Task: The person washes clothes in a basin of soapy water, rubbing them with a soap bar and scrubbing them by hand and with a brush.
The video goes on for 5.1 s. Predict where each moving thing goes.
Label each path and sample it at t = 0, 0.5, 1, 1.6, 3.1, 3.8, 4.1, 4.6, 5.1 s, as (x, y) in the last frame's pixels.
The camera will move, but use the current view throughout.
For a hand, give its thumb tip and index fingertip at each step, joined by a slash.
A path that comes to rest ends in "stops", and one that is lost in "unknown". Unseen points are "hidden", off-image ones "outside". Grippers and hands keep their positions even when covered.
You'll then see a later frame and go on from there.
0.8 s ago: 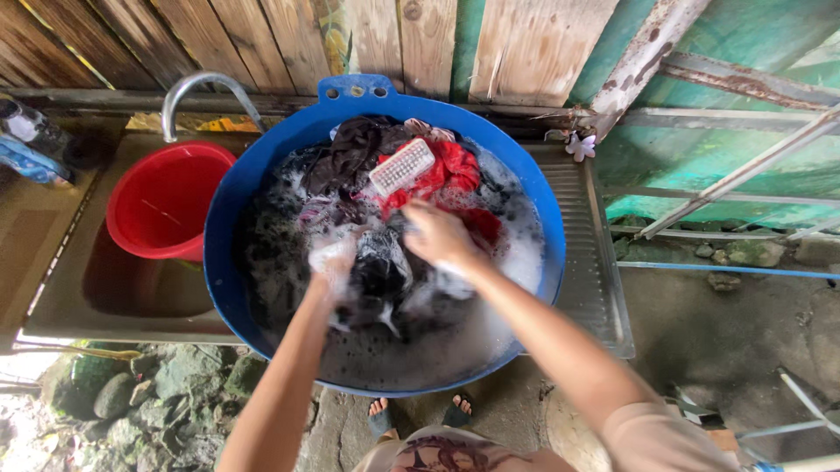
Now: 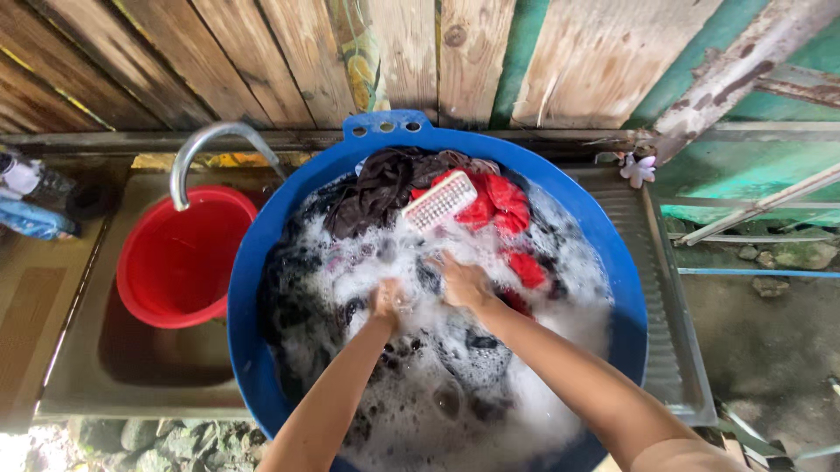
black garment: (427, 295) (442, 317) (440, 293) (473, 347) (420, 335) (437, 315) (428, 339) (466, 317) (430, 305)
left hand: (414, 323)/(404, 273) (413, 275)/(392, 241) (440, 323)/(419, 281) (468, 339)/(460, 311) (407, 283)/(418, 281) (434, 330)/(414, 274) (429, 294)/(408, 258) (464, 320)/(442, 281) (406, 278)/(425, 261)
right hand: (440, 305)/(431, 261) (432, 270)/(434, 248) (456, 346)/(448, 280) (481, 351)/(471, 325) (390, 311)/(401, 308) (443, 295)/(448, 257) (437, 267)/(450, 247) (464, 278)/(458, 255) (464, 329)/(455, 271)

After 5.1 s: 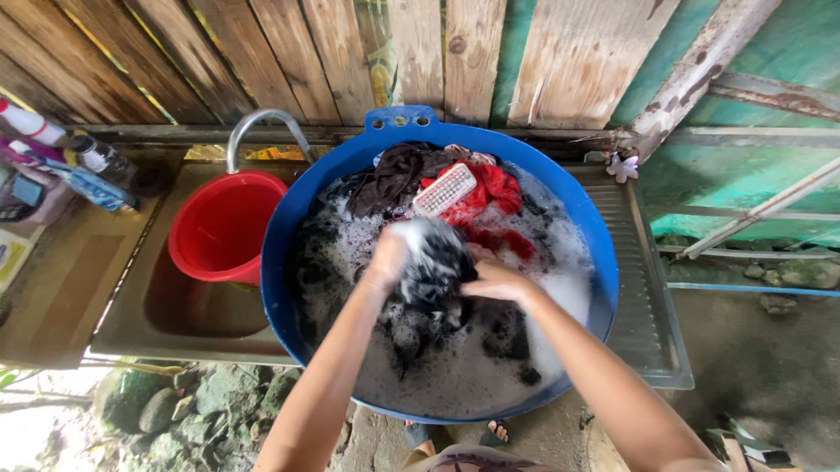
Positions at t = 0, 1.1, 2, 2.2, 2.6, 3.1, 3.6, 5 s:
black garment: (432, 273) (432, 282) (470, 266) (431, 275) (470, 238) (450, 272) (437, 268) (432, 283)
left hand: (412, 248)/(429, 235) (426, 248)/(441, 250) (440, 264)/(440, 260) (393, 229)/(391, 219) (455, 302)/(440, 269) (390, 245)/(399, 244) (405, 270)/(380, 240) (412, 245)/(413, 235)
right hand: (460, 294)/(455, 247) (422, 278)/(418, 266) (469, 282)/(454, 225) (453, 278)/(451, 257) (502, 183)/(484, 169) (420, 281)/(423, 268) (473, 245)/(467, 223) (455, 292)/(459, 261)

